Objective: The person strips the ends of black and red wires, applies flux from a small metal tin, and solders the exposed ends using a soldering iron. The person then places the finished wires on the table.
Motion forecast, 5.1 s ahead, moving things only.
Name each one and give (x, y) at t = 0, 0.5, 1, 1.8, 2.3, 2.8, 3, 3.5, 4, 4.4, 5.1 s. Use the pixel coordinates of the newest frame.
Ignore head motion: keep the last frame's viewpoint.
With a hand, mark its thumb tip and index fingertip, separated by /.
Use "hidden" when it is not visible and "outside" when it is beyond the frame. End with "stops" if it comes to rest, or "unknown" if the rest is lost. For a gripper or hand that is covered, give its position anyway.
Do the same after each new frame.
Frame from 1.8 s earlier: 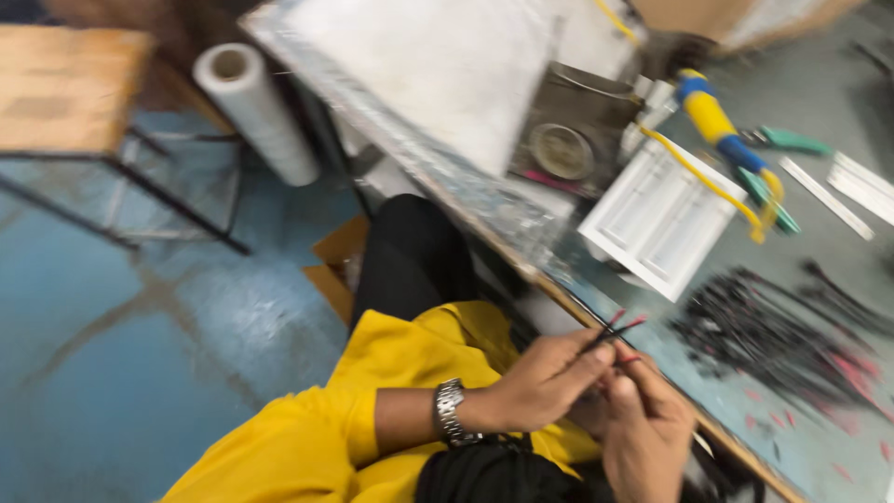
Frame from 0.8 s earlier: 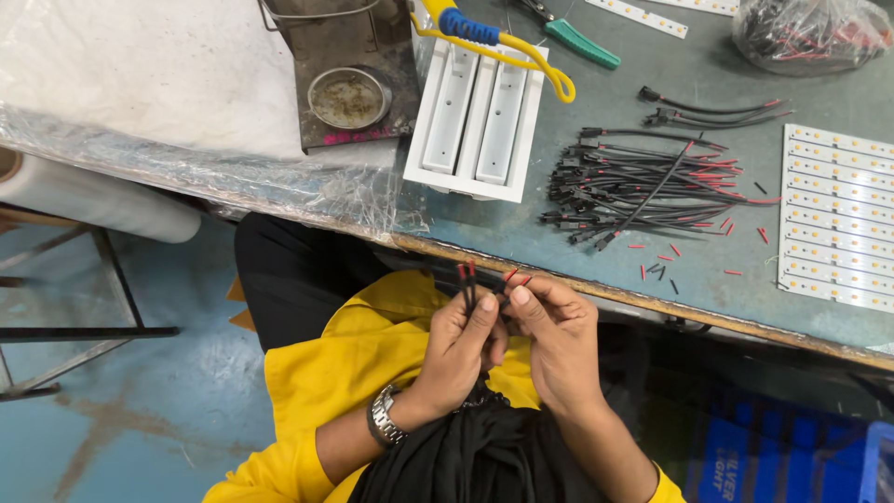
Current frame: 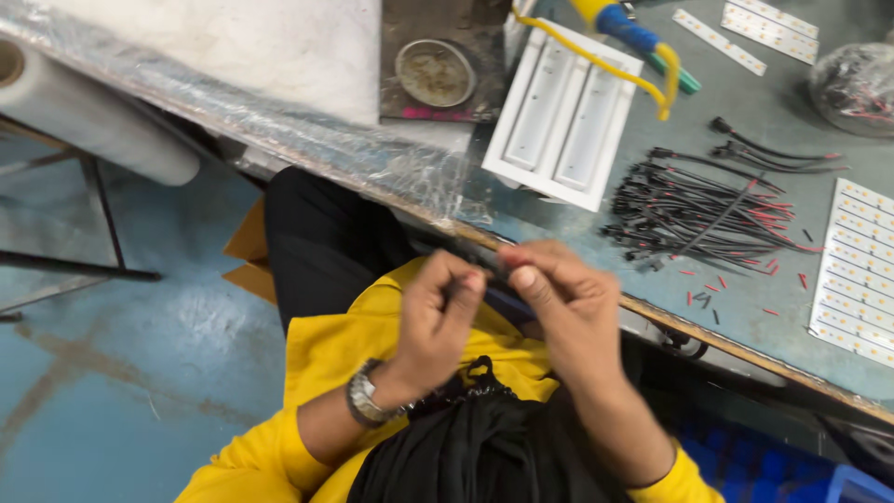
small bunch of black and red wires: (472, 272) (367, 236) (374, 289) (483, 332) (499, 328) (498, 327) (497, 327) (492, 315) (484, 302) stops
small round metal flux tin: (434, 73) (434, 73) (489, 108) (577, 308) (590, 319) (586, 320) (587, 317) (602, 311) stops
left hand: (474, 277)/(474, 289) (373, 235)/(367, 264) (400, 275)/(390, 277) (504, 337)/(470, 333) (519, 330)/(490, 328) (520, 329)/(491, 328) (518, 325)/(486, 329) (504, 323)/(488, 323) (499, 310)/(484, 315) (502, 309)/(487, 313) (506, 306)/(494, 310)
right hand: (522, 271)/(517, 251) (449, 120)/(470, 4) (478, 178)/(540, 44) (548, 330)/(630, 291) (556, 339)/(642, 316) (552, 340)/(633, 318) (555, 337)/(635, 313) (567, 334)/(661, 295) (563, 339)/(658, 303) (562, 336)/(654, 298) (565, 339)/(659, 296)

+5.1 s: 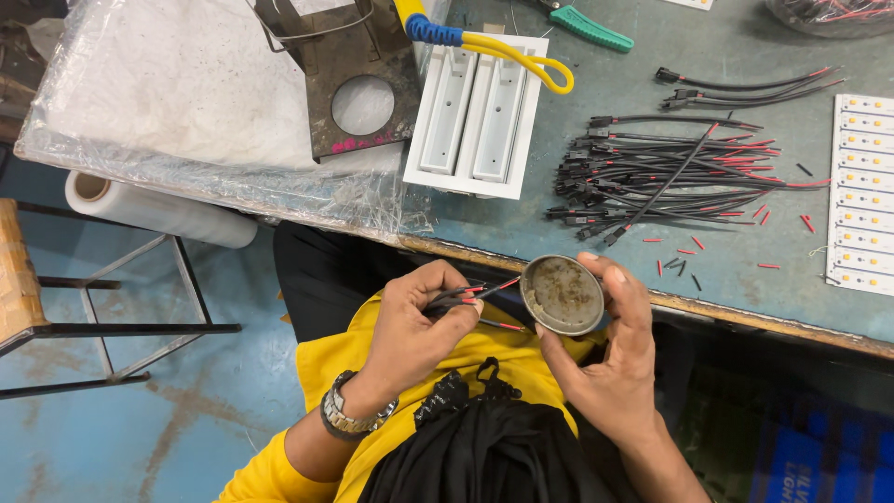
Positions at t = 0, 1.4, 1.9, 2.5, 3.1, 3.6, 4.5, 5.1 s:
small bunch of black and red wires: (453, 298) (478, 291) (486, 295) (495, 295) (442, 272) (309, 267) (501, 327) (499, 368)
small round metal flux tin: (563, 295) (599, 329) (602, 330) (579, 347) (603, 244) (497, 156) (485, 125) (485, 125)
left hand: (474, 305)/(463, 311) (505, 300)/(497, 308) (516, 306)/(500, 316) (521, 308)/(506, 322) (461, 276)/(476, 271) (312, 262)/(315, 260) (507, 338)/(502, 327) (510, 352)/(500, 354)
right hand: (545, 329)/(611, 268) (629, 387)/(646, 239) (630, 390)/(654, 243) (580, 398)/(681, 266) (599, 306)/(710, 172) (501, 198)/(558, 95) (609, 230)/(631, 211) (558, 354)/(555, 329)

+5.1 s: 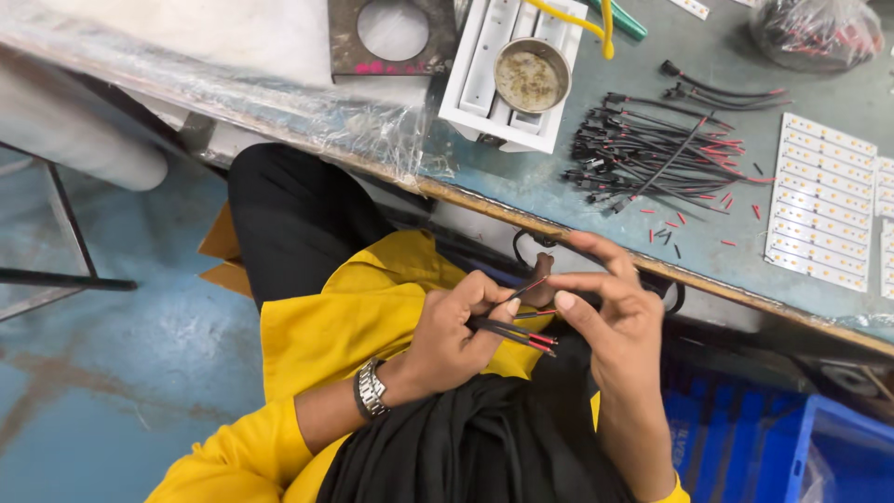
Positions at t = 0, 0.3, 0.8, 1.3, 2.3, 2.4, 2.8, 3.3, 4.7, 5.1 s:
small bunch of black and red wires: (499, 320) (502, 321) (496, 314) (494, 308) (429, 282) (427, 281) (426, 286) (457, 299) (434, 281) (437, 274)
small round metal flux tin: (531, 77) (531, 77) (531, 77) (531, 77) (531, 77) (530, 74) (559, 147) (555, 236) (550, 246) (545, 250)
left hand: (511, 305)/(501, 306) (514, 302)/(504, 303) (513, 300)/(499, 304) (508, 295)/(499, 301) (447, 268)/(434, 278) (449, 267)/(435, 277) (447, 260)/(434, 267) (463, 269)/(463, 259) (456, 279)/(433, 291) (461, 272)/(438, 284)
right hand: (559, 307)/(558, 284) (539, 299)/(538, 281) (537, 293)/(537, 283) (532, 290)/(534, 283) (506, 131)/(572, 30) (508, 127)/(573, 32) (530, 200)/(615, 100) (529, 284)/(590, 196) (526, 290)/(578, 220) (521, 293)/(573, 227)

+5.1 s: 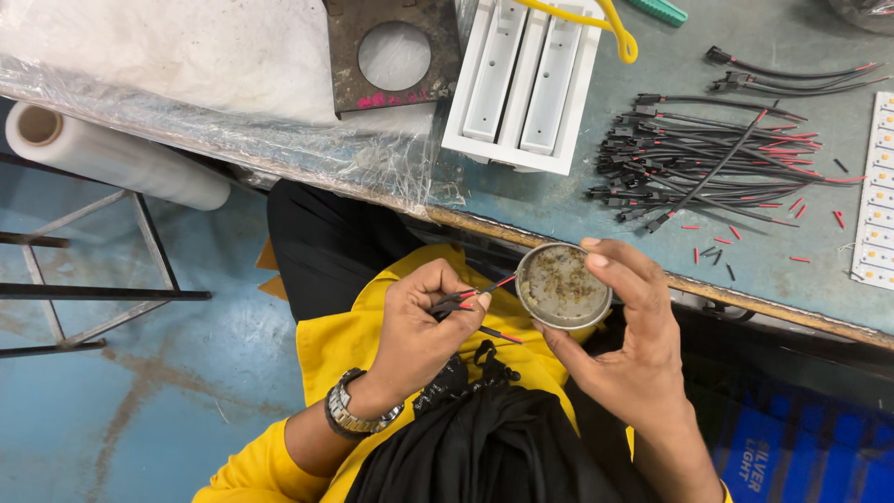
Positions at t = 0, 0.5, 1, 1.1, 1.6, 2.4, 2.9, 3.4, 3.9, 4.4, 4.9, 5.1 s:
small bunch of black and red wires: (457, 302) (460, 299) (461, 298) (461, 298) (459, 301) (457, 277) (464, 282) (478, 277) (489, 280) (485, 278) (468, 269) (482, 296)
left hand: (483, 299)/(458, 313) (487, 296)/(463, 308) (486, 296)/(461, 307) (486, 295)/(462, 307) (485, 299)/(465, 306) (483, 277)/(479, 266) (497, 275)/(489, 255) (509, 271)/(504, 252) (511, 273)/(511, 251) (512, 271)/(508, 250) (501, 261)/(494, 249) (511, 273)/(507, 257)
right hand: (546, 323)/(597, 258) (546, 325)/(598, 257) (543, 327)/(592, 260) (543, 327)/(590, 262) (542, 323)/(589, 259) (553, 320)/(607, 253) (547, 314)/(596, 275) (548, 315)/(612, 307) (544, 313)/(607, 310) (545, 313)/(610, 301) (546, 311)/(620, 299) (544, 313)/(619, 298)

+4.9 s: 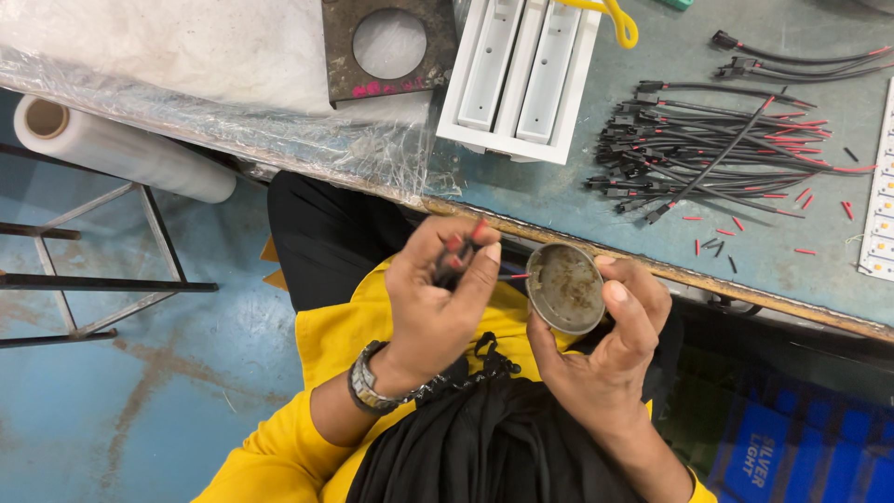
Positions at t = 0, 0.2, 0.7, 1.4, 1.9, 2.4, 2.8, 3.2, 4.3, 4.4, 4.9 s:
small bunch of black and red wires: (461, 260) (475, 288) (491, 293) (442, 255) (454, 259) (489, 293) (476, 276) (449, 245) (500, 275) (503, 278) (516, 292)
small round metal flux tin: (566, 288) (564, 289) (563, 289) (584, 281) (577, 284) (569, 285) (574, 282) (590, 277) (638, 274) (633, 276) (606, 293)
left hand: (494, 252)/(487, 240) (505, 264)/(500, 248) (513, 266)/(511, 253) (492, 247)/(481, 231) (499, 253)/(493, 242) (517, 276)/(518, 259) (508, 266)/(506, 248) (497, 245)/(490, 232) (520, 282)/(501, 297) (522, 287)/(501, 300) (537, 292)/(498, 304)
right hand: (542, 302)/(613, 290) (540, 304)/(611, 289) (538, 309)/(609, 287) (553, 300)/(642, 276) (549, 305)/(633, 277) (542, 305)/(615, 278) (549, 301)/(620, 274) (561, 294)/(650, 265) (598, 298)/(711, 260) (593, 298)/(705, 264) (578, 304)/(658, 305)

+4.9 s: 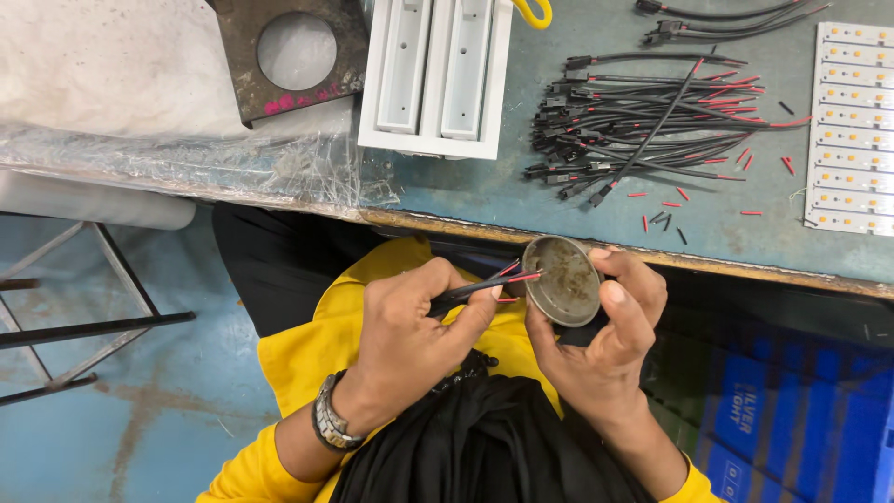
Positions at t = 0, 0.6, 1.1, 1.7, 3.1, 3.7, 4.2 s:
small bunch of black and red wires: (471, 291) (481, 294) (488, 294) (459, 278) (467, 277) (460, 278) (457, 262)
small round metal flux tin: (562, 279) (557, 280) (551, 280) (568, 271) (556, 277) (572, 271) (578, 269)
left hand: (492, 288)/(455, 306) (500, 291)/(467, 302) (511, 289)/(473, 303) (492, 281)/(461, 302) (492, 273)/(458, 297) (487, 274)/(453, 304) (482, 262)/(455, 291)
right hand: (539, 292)/(607, 288) (534, 293)/(598, 288) (530, 293)/(592, 288) (540, 285)/(621, 275) (539, 288)/(609, 288) (547, 281)/(629, 282) (551, 284)/(647, 275)

